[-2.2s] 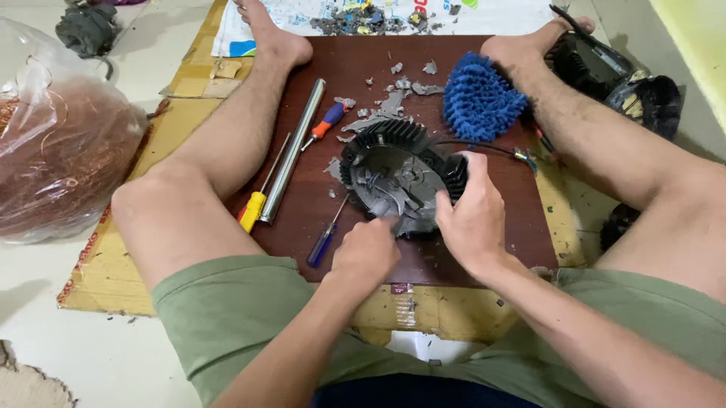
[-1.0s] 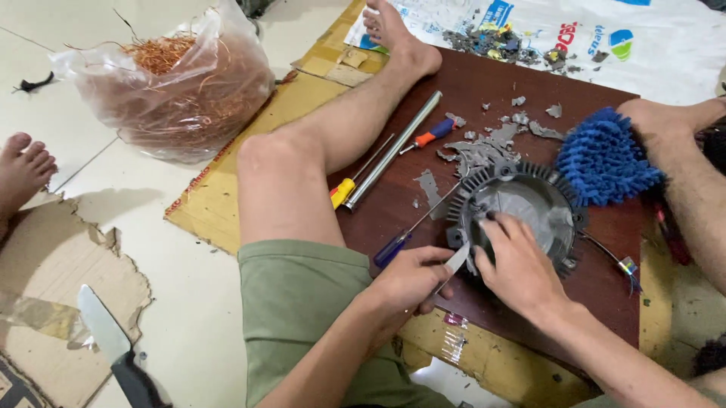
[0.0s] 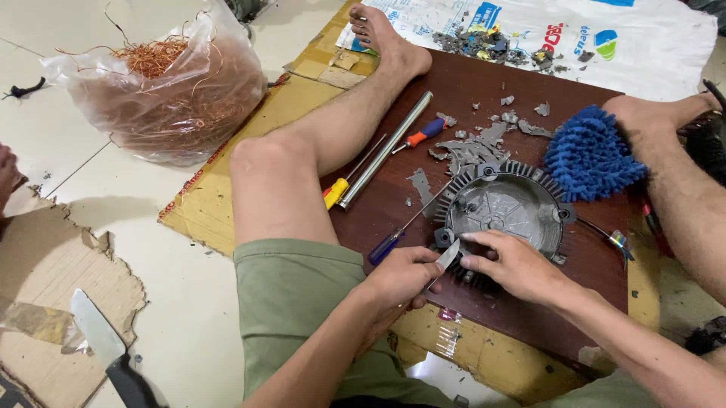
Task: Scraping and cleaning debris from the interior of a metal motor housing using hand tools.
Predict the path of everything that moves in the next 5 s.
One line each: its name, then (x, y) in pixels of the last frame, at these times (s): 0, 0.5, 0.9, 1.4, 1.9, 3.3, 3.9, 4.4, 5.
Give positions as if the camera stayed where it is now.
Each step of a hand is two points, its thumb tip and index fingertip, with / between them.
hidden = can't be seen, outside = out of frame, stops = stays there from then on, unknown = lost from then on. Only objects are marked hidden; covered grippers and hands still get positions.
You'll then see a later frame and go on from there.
round finned metal motor housing: (504, 222) (504, 221) (501, 221) (503, 221) (503, 221) (548, 235) (554, 236) (551, 237) (543, 233)
small wooden-handled knife: (438, 270) (440, 267) (438, 266) (438, 271) (443, 275) hidden (462, 318) hidden hidden
left hand: (441, 269)/(440, 263) (442, 269)/(443, 262) (441, 271)/(442, 265) (442, 278)/(442, 277) (447, 282)/(442, 280) (489, 284)/(475, 283) (518, 300)/(502, 321) (493, 262)/(483, 267) (481, 274)/(468, 279)
right hand: (466, 260)/(460, 238) (458, 261)/(459, 241) (467, 256)/(464, 234) (462, 246)/(460, 227) (513, 188)/(520, 169) (597, 230)/(626, 206) (608, 241)/(633, 219) (602, 234)/(628, 212) (583, 237)/(616, 210)

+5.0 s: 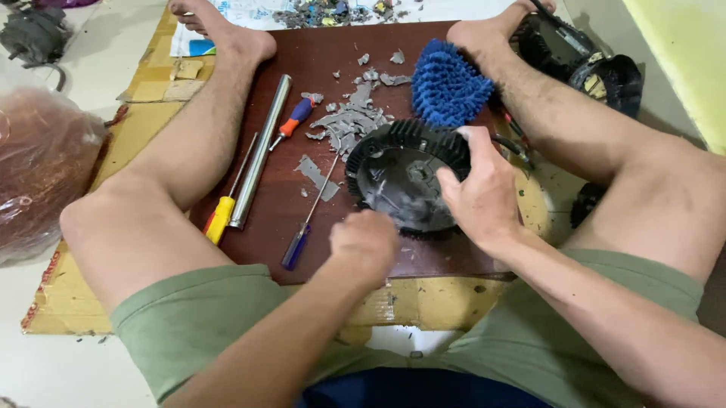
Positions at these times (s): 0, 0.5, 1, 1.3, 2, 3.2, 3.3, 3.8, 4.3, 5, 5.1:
round finned metal motor housing: (411, 178) (388, 178) (393, 170) (399, 76) (404, 73) (534, 171) (539, 175) (508, 167) stops
small wooden-handled knife: hidden hidden hidden (326, 255) (314, 282) (288, 237) (283, 248) (285, 246) (295, 233) (293, 264) (291, 240)
blue-handled screwdriver: (299, 237) (299, 237) (299, 237) (299, 237) (299, 237) (299, 237) (299, 237) (299, 237) (307, 219) (308, 253) (291, 220)
flat rectangular gray scrap: hidden hidden hidden (363, 218) (363, 218) (363, 218) (363, 218) (363, 218) (363, 218) (360, 219) (356, 204)
left hand: (384, 236)/(377, 245) (373, 233)/(370, 244) (375, 227)/(363, 232) (326, 220)/(338, 227) (308, 235)/(320, 241) (295, 200)/(303, 205) (294, 209)/(295, 218) (303, 222)/(305, 232) (307, 237)/(292, 229) (308, 230)/(311, 237) (297, 232)/(295, 231)
right hand: (445, 168)/(458, 133) (417, 167)/(423, 124) (424, 149)/(431, 113) (429, 88)/(444, 49) (444, 58)/(457, 54) (560, 143)/(546, 118) (553, 136)/(552, 121) (402, 201)/(387, 183) (399, 184)/(408, 159) (366, 246)/(357, 211) (367, 229)/(359, 210)

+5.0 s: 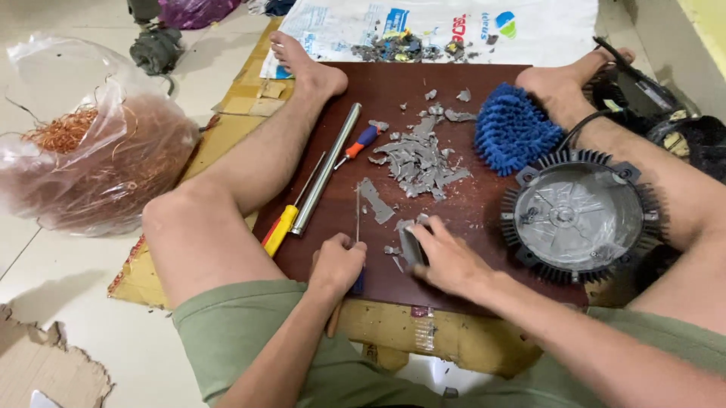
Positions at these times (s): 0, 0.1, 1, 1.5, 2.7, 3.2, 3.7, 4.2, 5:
small wooden-handled knife: (344, 278) (345, 256) (308, 218) (300, 211) (314, 220) (329, 221) (312, 214) (324, 225) (342, 229)
blue microfiber mitt: (514, 128) (514, 128) (514, 128) (482, 109) (390, 122) (420, 272) (422, 116) (509, 76) (566, 88)
blue-handled screwdriver: (358, 270) (348, 236) (316, 202) (307, 235) (326, 244) (332, 232) (314, 220) (327, 231) (350, 249)
shiny metal tube: (327, 169) (327, 169) (319, 147) (308, 154) (309, 165) stops
flat rectangular gray scrap: (410, 245) (407, 230) (419, 146) stops
left hand: (362, 248)/(363, 255) (352, 249)/(349, 247) (320, 207)/(318, 205) (307, 220)/(306, 221) (322, 220)/(319, 223) (335, 223)/(332, 223) (315, 217)/(317, 220) (330, 229)/(327, 236) (362, 228)/(333, 236)
right hand: (415, 273)/(410, 237) (416, 256)/(411, 237) (448, 160)/(448, 153) (492, 95)/(503, 85) (408, 141)/(409, 123) (438, 291)/(411, 268) (434, 121)/(438, 106) (527, 74)/(528, 64) (606, 224)/(642, 207)

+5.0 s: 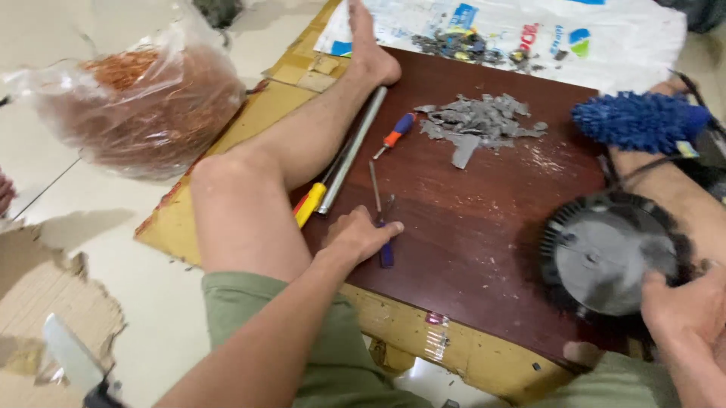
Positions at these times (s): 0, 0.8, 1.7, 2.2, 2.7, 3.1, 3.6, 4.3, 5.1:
round finned metal motor housing: (613, 258) (557, 224) (559, 236) (558, 230) (551, 214) (542, 226) (547, 233) (542, 233) (527, 227)
small wooden-handled knife: (380, 221) (454, 250) (471, 260) (512, 278) (508, 283) (503, 288) (498, 294) hidden hidden
blue-handled screwdriver: (385, 243) (373, 219) stops
left hand: (402, 225)/(368, 226) (466, 274)/(448, 256) (482, 270)/(460, 282) (516, 282)/(491, 287) (473, 251)/(466, 260) (463, 252)/(456, 260) (497, 287)/(481, 294) (485, 289)/(469, 300) (460, 263)/(451, 271)
right hand: (655, 274)/(698, 265) (601, 224)/(612, 199) (585, 244)/(610, 212) (582, 240)/(613, 205) (581, 217)/(607, 186) (570, 233)/(599, 197) (572, 248)/(603, 217) (568, 252)/(601, 218) (556, 257)/(588, 223)

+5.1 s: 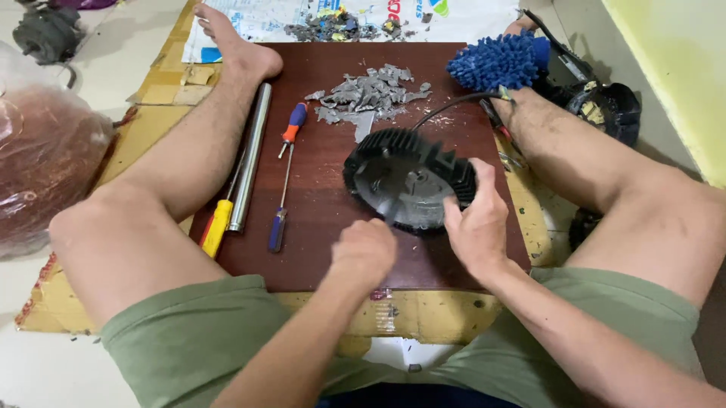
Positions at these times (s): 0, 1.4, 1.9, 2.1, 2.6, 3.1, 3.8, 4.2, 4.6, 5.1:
round finned metal motor housing: (408, 181) (417, 186) (428, 187) (423, 193) (422, 200) (414, 197) (411, 196) (415, 192) (410, 192) (392, 188)
small wooden-handled knife: hidden hidden hidden hidden (381, 283) (386, 267) (392, 247) (395, 270) (389, 275) hidden
left hand: (376, 235)/(372, 245) (398, 240)/(392, 253) (420, 257)/(419, 265) (394, 261)/(398, 271) (402, 284)/(403, 290) (376, 253)/(373, 259) (396, 265)/(380, 272) (413, 251)/(416, 264) (412, 247)/(416, 262) (366, 250)/(369, 260)
right hand: (454, 201)/(469, 162) (458, 198)/(476, 173) (426, 161)/(436, 133) (434, 161)/(447, 145) (464, 191)/(472, 166) (457, 189)/(462, 163) (454, 182)/(460, 159) (459, 180)/(464, 160) (452, 179)/(459, 158) (426, 181)/(438, 159)

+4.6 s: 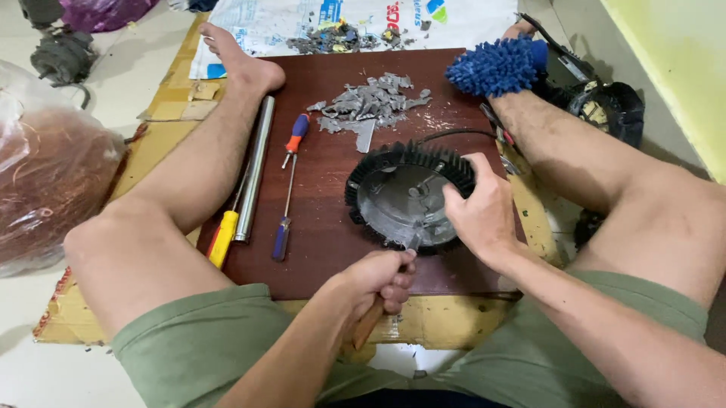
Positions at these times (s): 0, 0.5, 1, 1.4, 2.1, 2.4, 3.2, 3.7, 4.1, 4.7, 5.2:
round finned metal motor housing: (410, 198) (391, 196) (388, 196) (390, 190) (394, 190) (391, 191) (399, 195) (400, 196) (409, 195) (424, 197) (419, 195)
small wooden-handled knife: (391, 281) hidden hidden hidden hidden hidden (368, 240) (388, 280) (383, 247) (397, 283) (405, 276)
left hand: (413, 253)/(417, 268) (368, 256)/(372, 267) (361, 253)/(361, 269) (363, 247)/(355, 260) (383, 252)/(377, 258) (385, 243)/(389, 256) (351, 262)/(351, 269) (408, 272)/(407, 293) (379, 260)/(375, 272) (422, 269)/(423, 277) (423, 248)/(424, 262)
right hand: (451, 185)/(457, 164) (425, 187)/(436, 165) (423, 193)/(434, 164) (426, 189)/(438, 162) (430, 186)/(442, 164) (427, 188)/(439, 163) (437, 195)/(447, 172) (438, 197)/(450, 172) (450, 194)/(460, 169) (468, 197)/(476, 170) (458, 201)/(467, 172)

